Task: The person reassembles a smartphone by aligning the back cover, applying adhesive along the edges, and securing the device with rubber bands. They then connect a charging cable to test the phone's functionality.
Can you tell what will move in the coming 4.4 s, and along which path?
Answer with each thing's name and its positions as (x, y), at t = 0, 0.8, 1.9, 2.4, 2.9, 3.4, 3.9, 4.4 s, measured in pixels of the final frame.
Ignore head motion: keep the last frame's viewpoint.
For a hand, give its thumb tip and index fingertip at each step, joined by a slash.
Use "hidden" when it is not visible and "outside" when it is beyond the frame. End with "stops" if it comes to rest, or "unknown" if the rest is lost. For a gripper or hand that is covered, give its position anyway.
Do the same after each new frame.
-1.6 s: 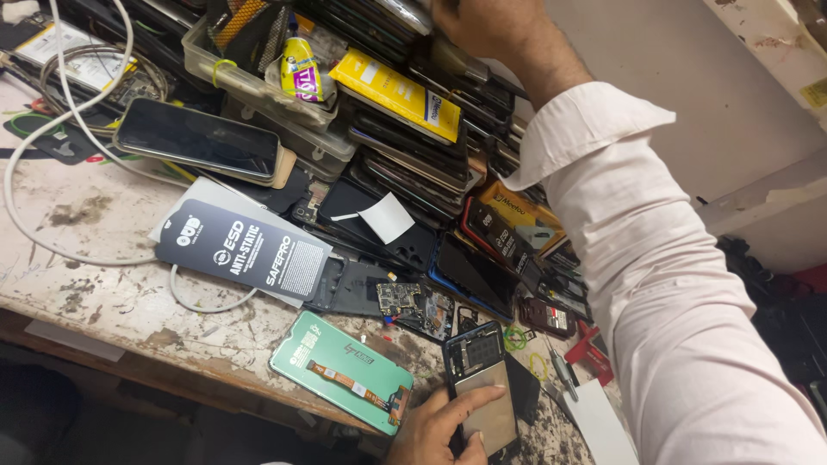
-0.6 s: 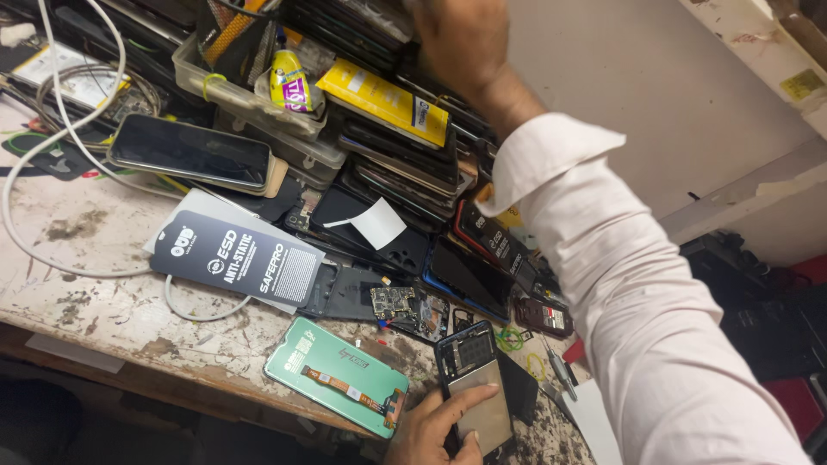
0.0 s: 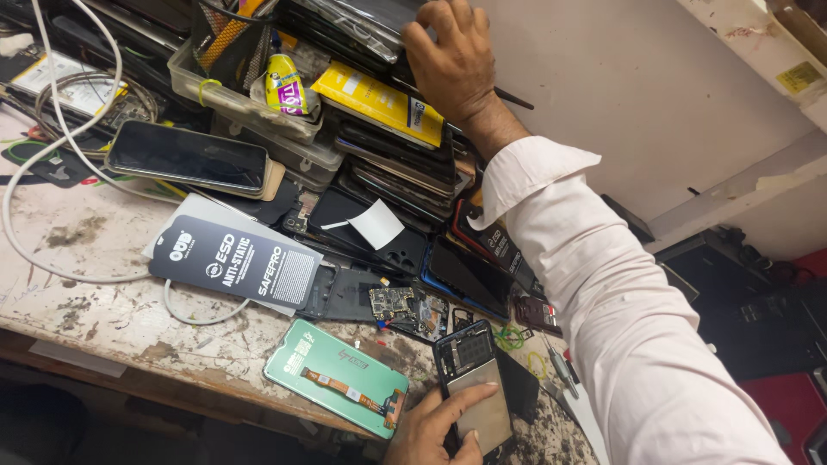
black phone chassis with metal plate: (473, 391) (457, 388) (472, 387) (471, 390) (453, 389) (440, 396) (391, 441) (397, 428)
dark blue phone back cover: (518, 384) (518, 384) (518, 384) (518, 384) (518, 384) (518, 384) (491, 372) (562, 398)
flat silvery plastic packet: (362, 18) outside (390, 15) hidden hidden hidden hidden hidden
left hand: (469, 438)/(489, 389) (455, 431)/(471, 388) (469, 433)/(485, 379) (470, 435)/(484, 381) (449, 443)/(465, 386) (434, 429)/(423, 364) outside/(348, 378) outside/(364, 377)
right hand: (415, 39)/(411, 35) (415, 16)/outside (453, 34)/(461, 38) unknown

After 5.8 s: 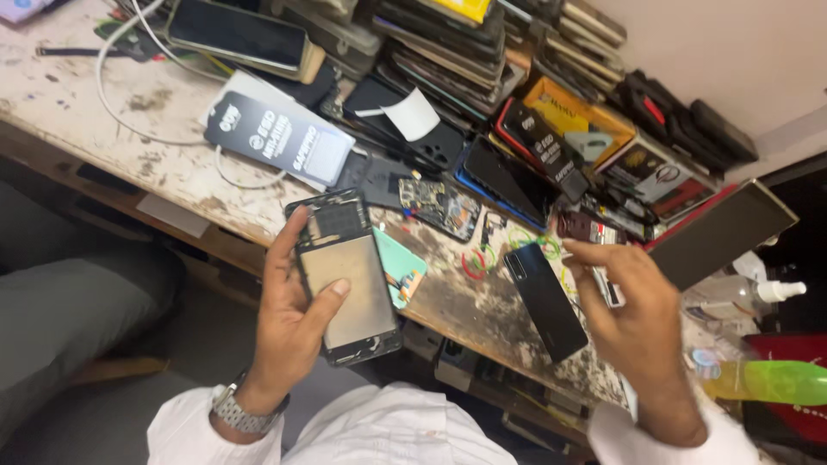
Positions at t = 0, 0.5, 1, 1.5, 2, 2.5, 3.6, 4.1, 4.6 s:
black phone chassis with metal plate: (344, 276) (301, 270) (299, 297) (362, 294) (437, 359) (464, 368) (489, 351) (461, 344) (457, 342)
yellow glue tube: hidden hidden outside (449, 254) (503, 378) (528, 367) (552, 368) (513, 354) (508, 349)
small blue glue cap: hidden hidden hidden (363, 277) (439, 346) (476, 353) (483, 362) (448, 343) (445, 338)
left hand: (341, 286)/(302, 212) (299, 281)/(266, 217) (297, 301)/(284, 256) (340, 277)/(369, 286) (422, 344)/(433, 347) (462, 366)/(467, 372) (495, 370)/(491, 362) (458, 349)/(459, 343) (452, 344)/(456, 339)

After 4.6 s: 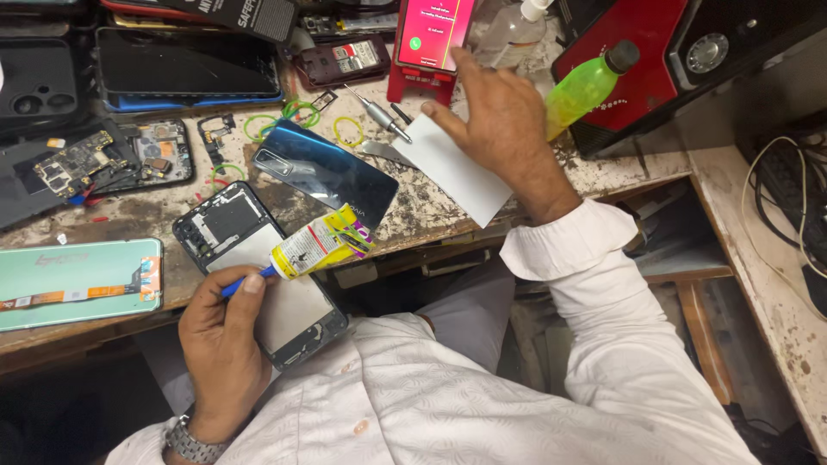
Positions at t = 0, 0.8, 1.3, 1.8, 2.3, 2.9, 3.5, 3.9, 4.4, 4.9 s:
black phone chassis with metal plate: (261, 276) (264, 276) (290, 267) (283, 268) (307, 269) (305, 269) (302, 267) (297, 264) (288, 260) (283, 255)
yellow glue tube: (319, 243) (328, 248) (376, 245) (476, 159) (323, 197) (325, 194) (351, 172) (356, 177) (360, 193) (361, 203)
small blue glue cap: (235, 287) (239, 287) (285, 282) (281, 281) (313, 289) (312, 289) (308, 289) (302, 286) (290, 279) (282, 271)
left hand: (255, 283)/(261, 274) (261, 284)/(267, 275) (305, 281)/(303, 274) (305, 280)/(305, 270) (331, 296)/(330, 282) (329, 295)/(329, 283) (326, 294)/(325, 281) (319, 291)/(322, 279) (308, 282)/(313, 272) (302, 274)/(305, 261)
right hand: (426, 114)/(460, 48) (392, 254)/(382, 196) (377, 231)/(372, 238) (471, 142)/(478, 142) (308, 190)/(339, 198) (311, 184)/(352, 197) (340, 162)/(369, 171) (344, 168)/(375, 180) (348, 184)/(385, 198) (351, 195)/(377, 204)

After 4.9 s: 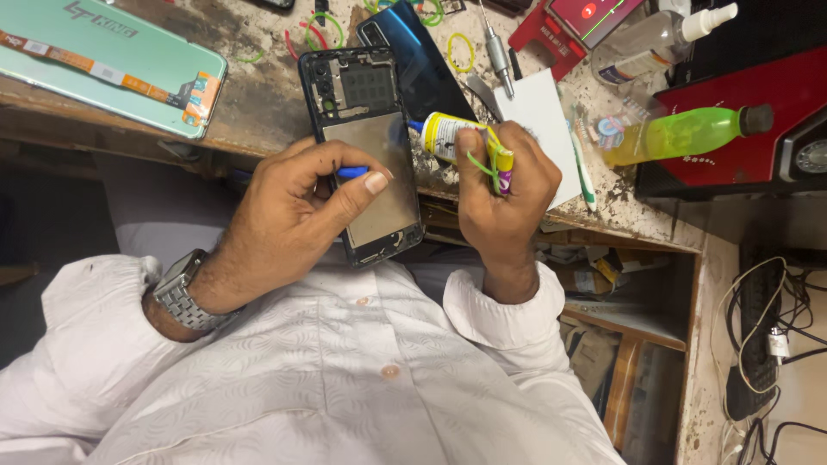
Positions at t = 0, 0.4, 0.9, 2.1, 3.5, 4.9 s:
black phone chassis with metal plate: (362, 155) (342, 127) (343, 123) (340, 112) (348, 125) (386, 177)
yellow glue tube: (465, 141) (463, 152) (461, 151) (459, 196) (420, 210) (420, 165)
small blue glue cap: (353, 172) (333, 147) (333, 142) (304, 103) (317, 134) (363, 228)
left hand: (376, 185)/(377, 172) (361, 159)/(361, 150) (361, 156)/(363, 147) (331, 109)/(342, 107) (341, 139)/(362, 142) (375, 251)/(392, 252)
right hand: (463, 128)/(477, 150) (462, 141)/(476, 160) (459, 140)/(472, 162) (454, 186)/(472, 201) (414, 201)/(430, 208) (412, 155)/(431, 163)

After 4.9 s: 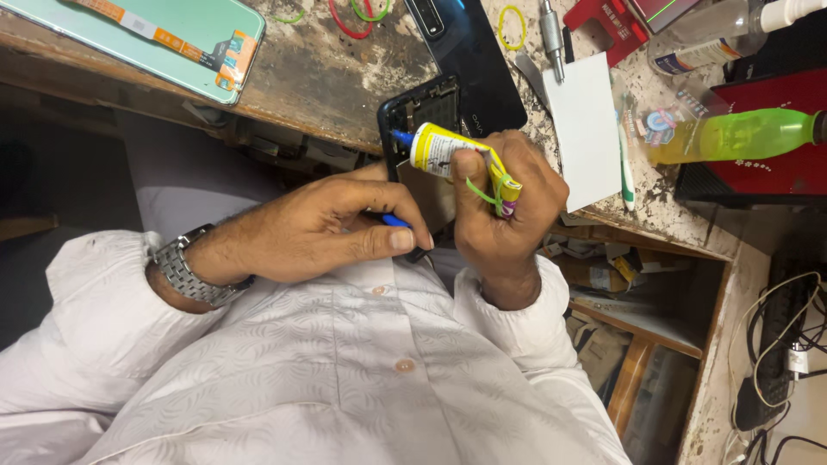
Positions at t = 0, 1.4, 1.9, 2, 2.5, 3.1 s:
black phone chassis with metal plate: (424, 168) (398, 110) (399, 110) (400, 110) (398, 121) (390, 113)
yellow glue tube: (463, 158) (517, 175) (514, 175) (513, 175) (497, 181) (507, 181)
small blue glue cap: (394, 221) (391, 149) (393, 151) (393, 153) (393, 159) (387, 153)
left hand: (406, 248)/(422, 249) (414, 175)/(426, 151) (417, 178)/(426, 156) (417, 178)/(426, 156) (414, 182)/(420, 164) (410, 177)/(418, 162)
right hand: (456, 146)/(474, 156) (527, 174)/(507, 163) (524, 173)/(504, 159) (521, 172)/(503, 158) (499, 182)/(491, 165) (508, 184)/(497, 167)

